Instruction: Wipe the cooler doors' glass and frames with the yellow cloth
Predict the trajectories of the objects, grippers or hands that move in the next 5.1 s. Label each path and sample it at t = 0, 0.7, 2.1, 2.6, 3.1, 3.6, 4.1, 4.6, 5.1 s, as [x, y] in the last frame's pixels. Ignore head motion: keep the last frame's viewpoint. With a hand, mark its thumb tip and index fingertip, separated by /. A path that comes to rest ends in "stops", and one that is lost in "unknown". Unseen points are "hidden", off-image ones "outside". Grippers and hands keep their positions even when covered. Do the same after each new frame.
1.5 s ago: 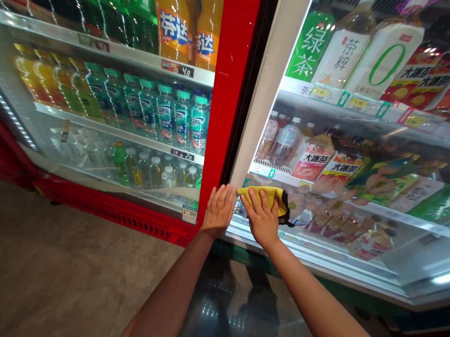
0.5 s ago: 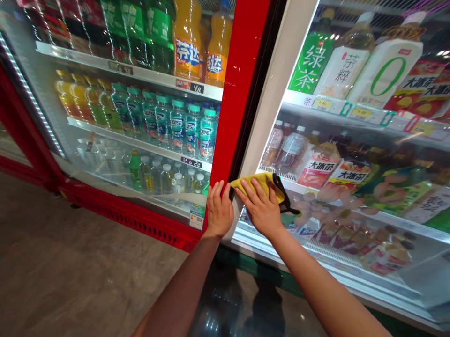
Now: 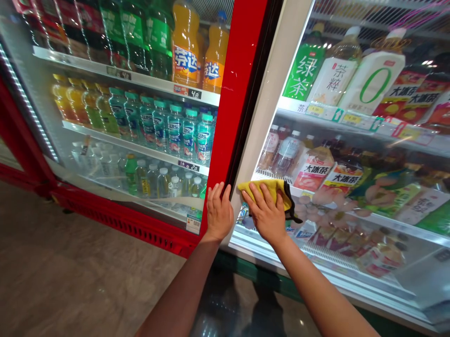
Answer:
yellow cloth with black trim: [267, 195] [278, 205] [356, 220] [381, 227] [401, 234] [419, 243] [439, 242] outside outside
left hand: [227, 202]/[230, 185] [244, 199]/[243, 179] [289, 209]/[302, 193] [303, 213]/[315, 196] [317, 220]/[335, 206] [325, 225]/[350, 213] [340, 229]/[371, 215] [354, 233]/[391, 220] [375, 239]/[415, 232]
right hand: [249, 207]/[241, 193] [263, 214]/[253, 200] [322, 221]/[333, 207] [345, 225]/[363, 211] [363, 231]/[384, 218] [382, 239]/[408, 226] [397, 237]/[423, 223] [417, 241]/[428, 224] [443, 252]/outside

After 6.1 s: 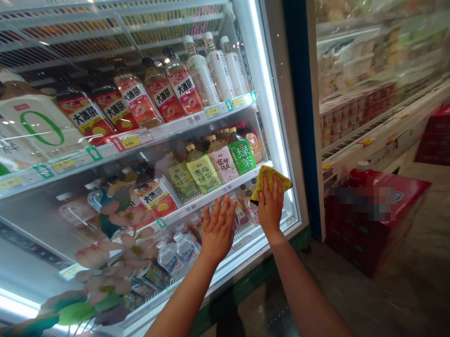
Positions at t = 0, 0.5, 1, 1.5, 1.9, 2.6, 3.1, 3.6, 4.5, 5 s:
yellow cloth with black trim: [271, 184] [281, 179] [291, 170] [293, 173] [287, 158] [287, 173] [279, 171] [262, 178] [224, 207] [203, 225]
left hand: [228, 225]/[235, 202] [242, 211]/[251, 191] [254, 202]/[265, 182] [255, 201]/[265, 181] [252, 200]/[261, 177] [243, 201]/[249, 177] [232, 206]/[236, 181] [208, 213]/[211, 189] [154, 266]/[159, 235] [140, 287]/[144, 250]
right hand: [260, 195]/[261, 179] [269, 188]/[275, 173] [283, 180]/[286, 164] [283, 177]/[291, 163] [274, 168]/[282, 151] [277, 178]/[276, 164] [269, 181]/[264, 166] [254, 191]/[245, 177] [224, 222]/[207, 206] [203, 241]/[183, 225]

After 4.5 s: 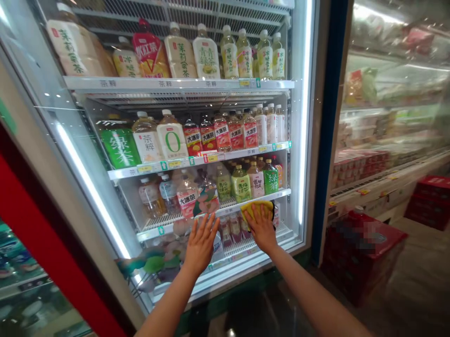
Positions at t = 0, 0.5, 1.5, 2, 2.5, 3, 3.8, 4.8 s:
yellow cloth with black trim: [257, 213] [242, 222] [228, 223] [224, 230] [216, 232] [207, 238] [184, 240] [168, 258]
left hand: [209, 241]/[220, 219] [198, 253]/[206, 227] [195, 258]/[196, 232] [191, 257]/[184, 233] [180, 260]/[176, 237] [170, 267]/[165, 245] [146, 278]/[136, 256] [131, 295]/[120, 271]
right hand: [255, 223]/[246, 208] [239, 234]/[229, 218] [228, 239]/[213, 226] [222, 246]/[208, 232] [212, 249]/[199, 237] [203, 254]/[187, 242] [179, 260]/[162, 247] [163, 275]/[141, 272]

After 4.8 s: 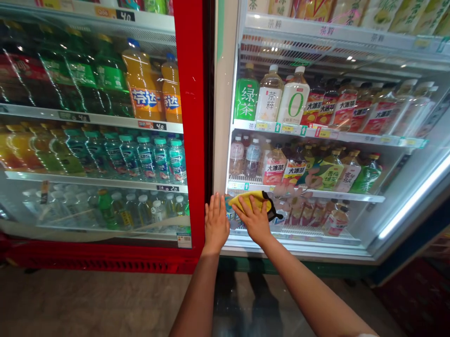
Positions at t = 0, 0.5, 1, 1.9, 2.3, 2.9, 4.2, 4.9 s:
yellow cloth with black trim: [252, 203] [243, 205] [234, 202] [231, 178] [238, 191] [257, 176] [286, 190] [315, 180]
left hand: [224, 217]/[224, 196] [215, 219]/[218, 198] [210, 217]/[209, 196] [211, 207]/[207, 186] [213, 204]/[209, 183] [230, 198]/[225, 179] [256, 202]/[263, 183] [277, 198]/[284, 177]
right hand: [245, 215]/[232, 204] [233, 217]/[220, 210] [225, 215]/[212, 208] [223, 193]/[209, 183] [229, 204]/[217, 195] [250, 192]/[238, 179] [275, 201]/[268, 186] [300, 193]/[296, 176]

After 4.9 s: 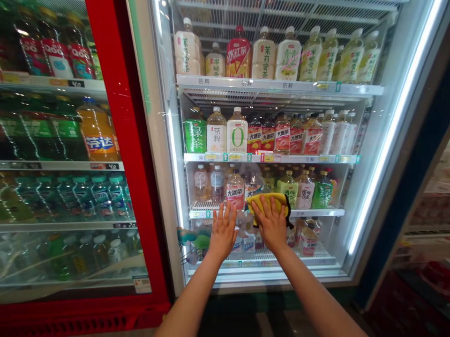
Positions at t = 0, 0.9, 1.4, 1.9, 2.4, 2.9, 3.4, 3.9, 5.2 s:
yellow cloth with black trim: [269, 206] [279, 206] [292, 203] [308, 204] [321, 201] [338, 208] [353, 211] [360, 214] [379, 195]
left hand: [236, 228]/[236, 208] [251, 227]/[257, 209] [260, 225]/[265, 207] [274, 224]/[282, 206] [284, 222]/[290, 203] [295, 222]/[305, 203] [310, 222]/[323, 203] [317, 221]/[333, 203] [335, 212]/[353, 194]
right hand: [259, 220]/[251, 204] [270, 220]/[263, 203] [281, 216]/[277, 199] [296, 216]/[293, 200] [308, 212]/[306, 195] [322, 214]/[325, 199] [337, 214]/[342, 199] [346, 214]/[355, 199] [366, 196]/[377, 184]

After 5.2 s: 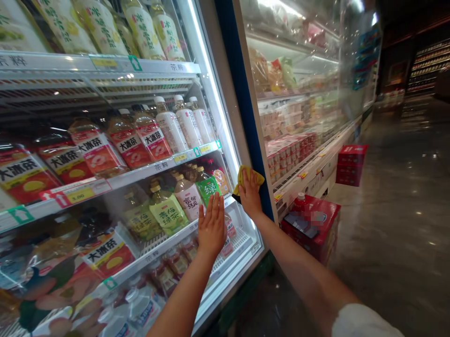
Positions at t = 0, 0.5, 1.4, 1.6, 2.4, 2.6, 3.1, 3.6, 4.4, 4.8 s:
yellow cloth with black trim: [249, 181] [243, 182] [228, 184] [234, 187] [199, 199] [211, 196] [201, 205] [173, 215] [81, 257] [44, 268]
left hand: [221, 221]/[222, 198] [216, 219]/[218, 195] [204, 222]/[197, 196] [199, 225]/[190, 200] [169, 244]/[153, 217] [158, 254]/[139, 225] [132, 274]/[109, 242] [99, 299]/[70, 266] outside outside
right hand: [242, 187]/[245, 170] [235, 188]/[235, 171] [220, 196]/[213, 180] [227, 198]/[218, 183] [195, 217]/[180, 201] [202, 209]/[190, 191] [192, 220]/[178, 201] [161, 235]/[143, 216] [71, 291]/[24, 273] [21, 313]/outside

